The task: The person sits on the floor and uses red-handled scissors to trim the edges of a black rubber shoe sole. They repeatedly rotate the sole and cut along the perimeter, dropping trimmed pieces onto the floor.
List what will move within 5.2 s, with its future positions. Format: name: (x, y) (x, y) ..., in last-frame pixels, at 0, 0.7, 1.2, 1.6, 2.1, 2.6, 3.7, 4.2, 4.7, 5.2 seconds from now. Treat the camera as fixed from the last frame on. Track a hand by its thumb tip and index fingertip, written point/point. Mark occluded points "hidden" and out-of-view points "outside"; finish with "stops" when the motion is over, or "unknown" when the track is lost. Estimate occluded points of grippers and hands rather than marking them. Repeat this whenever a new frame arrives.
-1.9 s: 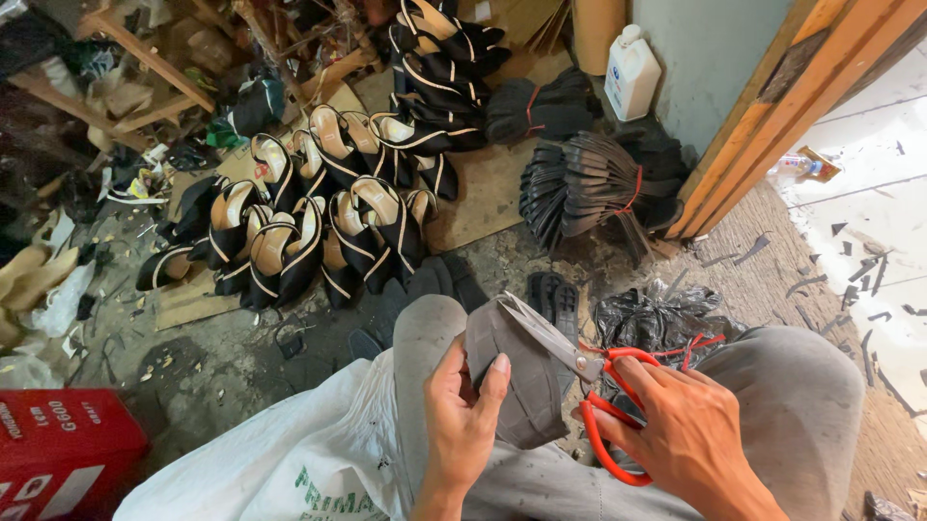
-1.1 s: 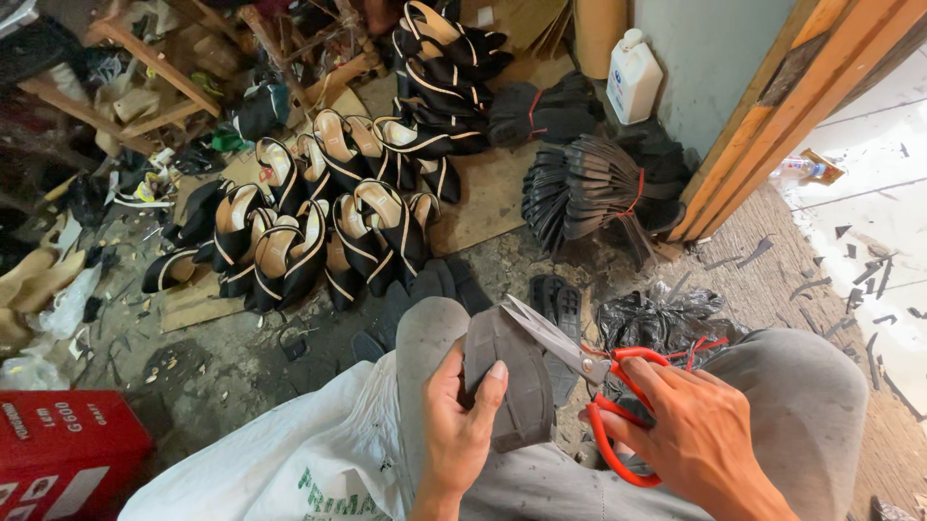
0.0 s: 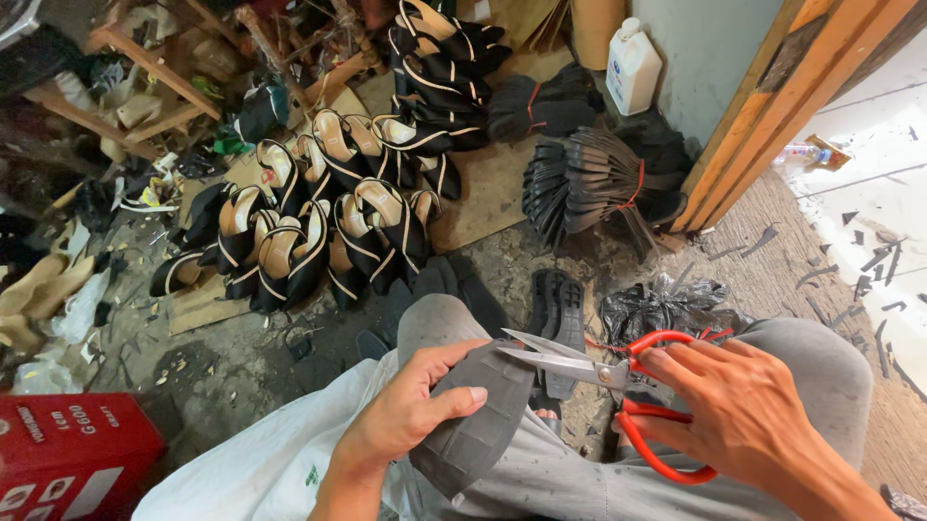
red-handled scissors: (611, 375) (616, 375) (640, 352) (686, 335) (620, 373) (588, 360) (584, 373) (587, 376) (586, 386) (595, 379)
black rubber shoe sole: (475, 415) (478, 424) (477, 410) (443, 278) (458, 326) (467, 348) (475, 345) (476, 347) (470, 357) (455, 341)
left hand: (480, 394)/(509, 364) (484, 407)/(518, 370) (482, 392)/(512, 349) (395, 307)/(382, 287) (476, 341)/(431, 286) (510, 355)/(422, 305) (507, 369)/(461, 296) (509, 378)/(461, 289) (475, 347)/(460, 309) (484, 355)/(465, 324)
right hand: (631, 423)/(648, 362) (632, 417)/(653, 361) (644, 400)/(669, 349) (667, 375)/(693, 347) (606, 415)/(633, 376) (577, 405)/(619, 350) (584, 418)/(611, 367) (587, 424)/(614, 369) (585, 431)/(614, 384) (593, 425)/(620, 382)

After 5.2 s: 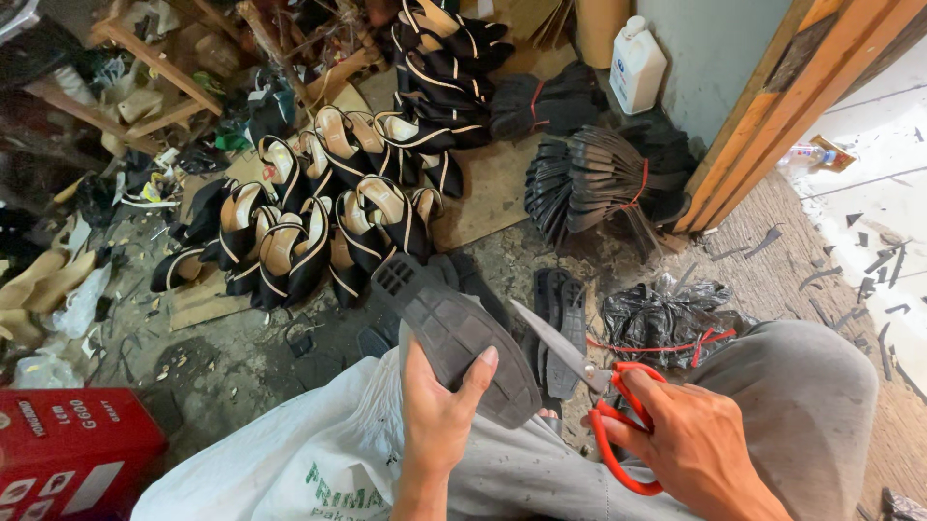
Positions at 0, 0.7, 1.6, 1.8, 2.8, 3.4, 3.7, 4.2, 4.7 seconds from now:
red-handled scissors: (597, 379) (579, 372) (580, 370) (581, 373) (583, 373) (637, 351) (644, 362) stops
black rubber shoe sole: (458, 340) (470, 340) (478, 336) (480, 337) (499, 340) (491, 337) (488, 332) (449, 347) (459, 351)
left hand: (486, 354)/(467, 323) (499, 357)/(477, 315) (517, 371)/(491, 323) (520, 373)/(495, 329) (517, 359)/(511, 346) (489, 351)/(487, 325) (475, 334)/(472, 315) (418, 308)/(451, 303) (425, 311)/(468, 301)
right hand: (595, 425)/(623, 382) (577, 419)/(607, 369) (584, 417)/(612, 372) (582, 417)/(609, 372) (587, 415)/(612, 371) (627, 383)/(645, 379) (639, 386)/(628, 395) stops

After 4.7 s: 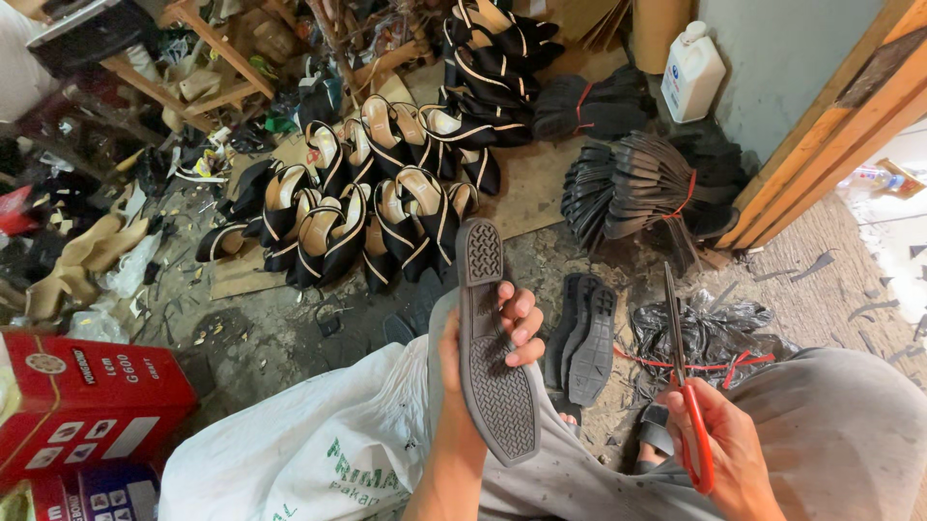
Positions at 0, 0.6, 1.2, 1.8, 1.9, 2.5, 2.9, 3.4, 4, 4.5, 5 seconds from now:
red-handled scissors: (682, 379) (625, 397) (623, 394) (636, 379) (648, 379) (655, 379) (633, 391) (653, 385) (625, 401) (642, 388) (721, 373)
black rubber shoe sole: (492, 344) (525, 322) (525, 329) (540, 345) (540, 363) (534, 334) (511, 305) (462, 315) (476, 340) (455, 315) (406, 314)
left hand: (462, 303)/(505, 297) (527, 326)/(496, 283) (536, 344)/(500, 302) (552, 355)/(523, 326) (552, 346)/(533, 334) (540, 345)/(536, 311) (544, 347)/(525, 304) (506, 338)/(483, 300) (505, 342)/(485, 313) (456, 319)/(455, 302) (373, 316)/(382, 330)
right hand: (675, 398)/(661, 409) (620, 440)/(652, 398) (611, 437)/(652, 394) (620, 419)/(660, 392) (626, 416)/(666, 390) (638, 416)/(671, 395) (626, 433)/(663, 391) (636, 420)/(664, 403) (617, 441)/(639, 391) (636, 426)/(657, 410) (709, 402)/(710, 380)

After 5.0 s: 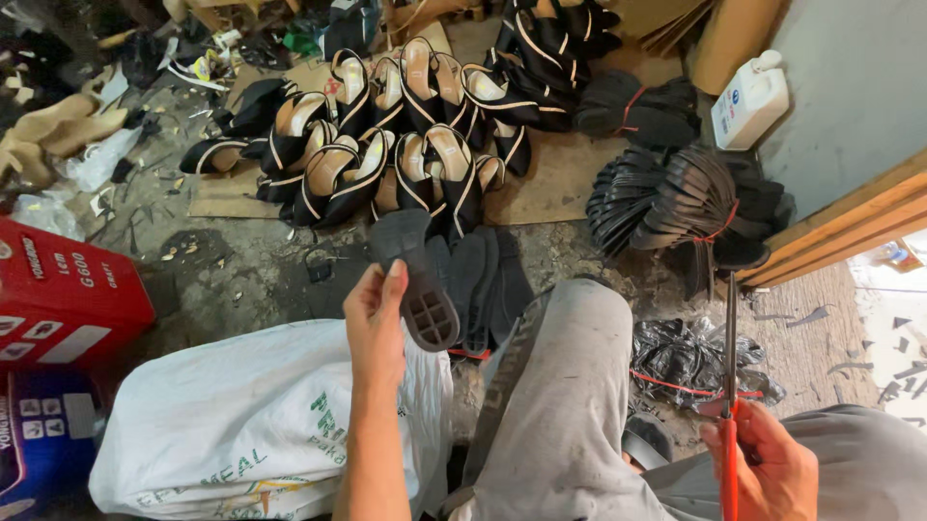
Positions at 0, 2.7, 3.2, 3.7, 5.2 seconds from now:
red-handled scissors: (729, 405) hidden hidden (647, 386) (667, 406)
black rubber shoe sole: (413, 278) (441, 265) stops
black rubber shoe sole: hidden (518, 313) (488, 309) (560, 331) (606, 394)
left hand: (395, 275)/(400, 291) (534, 319)/(531, 284) (505, 310)/(505, 278) (542, 302)/(542, 290) (573, 368)/(594, 340)

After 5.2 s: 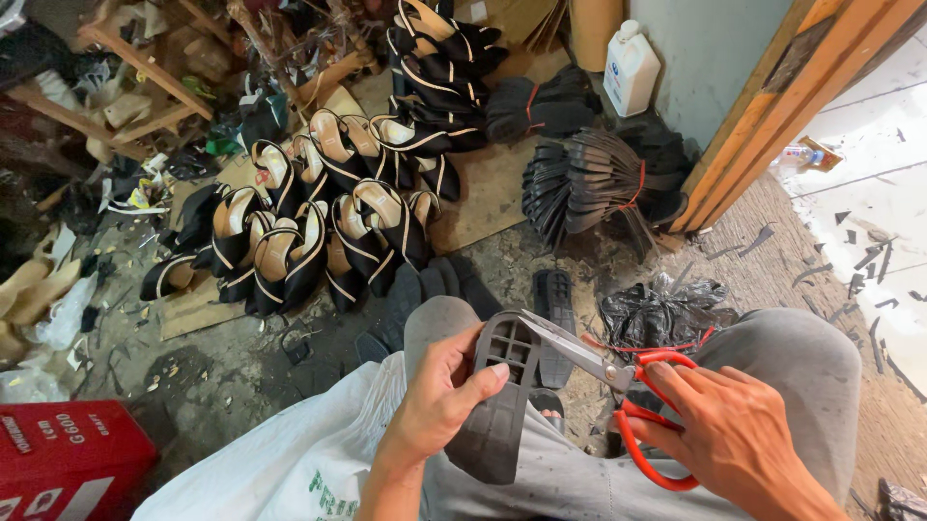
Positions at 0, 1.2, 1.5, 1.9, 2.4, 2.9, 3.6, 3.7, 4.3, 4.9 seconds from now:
red-handled scissors: (617, 376) (672, 337) (641, 364) (597, 373) (602, 378) (593, 384) (602, 393) (609, 384) (589, 383) (577, 372)
black rubber shoe sole: (495, 397) (448, 337) (427, 302) (425, 335) (446, 320) (452, 322) (455, 318) (451, 327) (465, 330) (487, 346)
left hand: (504, 374)/(523, 340) (421, 318)/(414, 300) (483, 336)/(439, 282) (500, 344)/(421, 299) (492, 357)/(434, 281) (495, 361)/(445, 279) (484, 350)/(446, 279) (464, 338)/(451, 294) (476, 344)/(451, 313) (499, 362)/(466, 320)
right hand: (621, 424)/(651, 379) (673, 386)/(693, 343) (628, 405)/(660, 380) (591, 416)/(622, 365) (605, 419)/(630, 370) (598, 430)/(617, 379) (605, 429)/(618, 385) (609, 421)/(627, 389) (591, 425)/(614, 373) (579, 419)/(607, 363)

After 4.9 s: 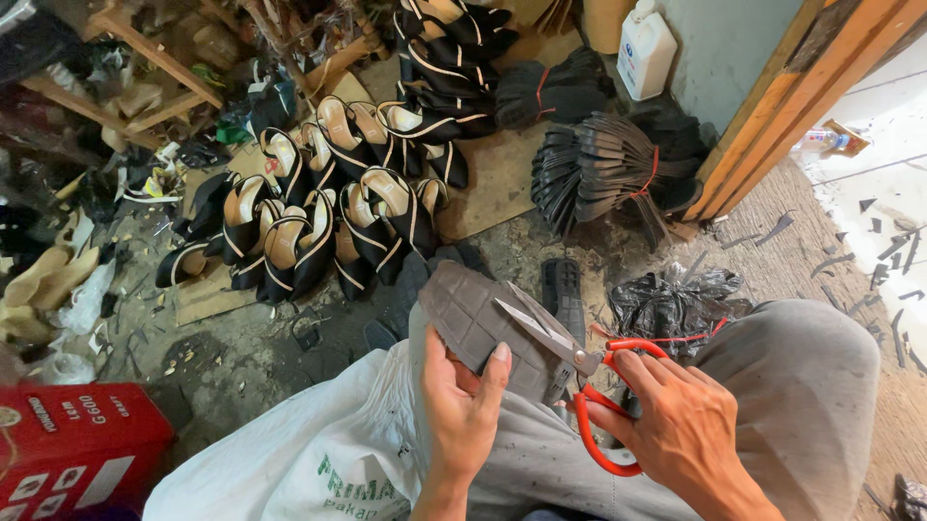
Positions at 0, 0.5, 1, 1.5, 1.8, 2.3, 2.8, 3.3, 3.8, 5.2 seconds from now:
red-handled scissors: (585, 362) (596, 367) (602, 364) (601, 358) (605, 361) (613, 352) (641, 355) (627, 359) (633, 370) (592, 359)
black rubber shoe sole: (492, 334) (490, 340) (511, 351) (522, 358) (525, 363) (524, 370) (504, 383) (505, 392) (500, 403) (457, 331)
left hand: (504, 350)/(471, 308) (488, 341)/(478, 315) (511, 349)/(498, 314) (526, 360)/(515, 323) (526, 360)/(513, 320) (526, 367)/(519, 327) (505, 374)/(516, 319) (504, 389)/(527, 332) (496, 400)/(522, 339) (502, 335)/(425, 297)
right hand: (587, 409)/(616, 353) (594, 411)/(623, 365) (599, 407)/(628, 362) (599, 404)/(633, 356) (603, 404)/(631, 357) (615, 396)/(643, 349) (642, 401)/(667, 345) (634, 411)/(657, 355) (652, 419)/(665, 356) (589, 405)/(617, 347)

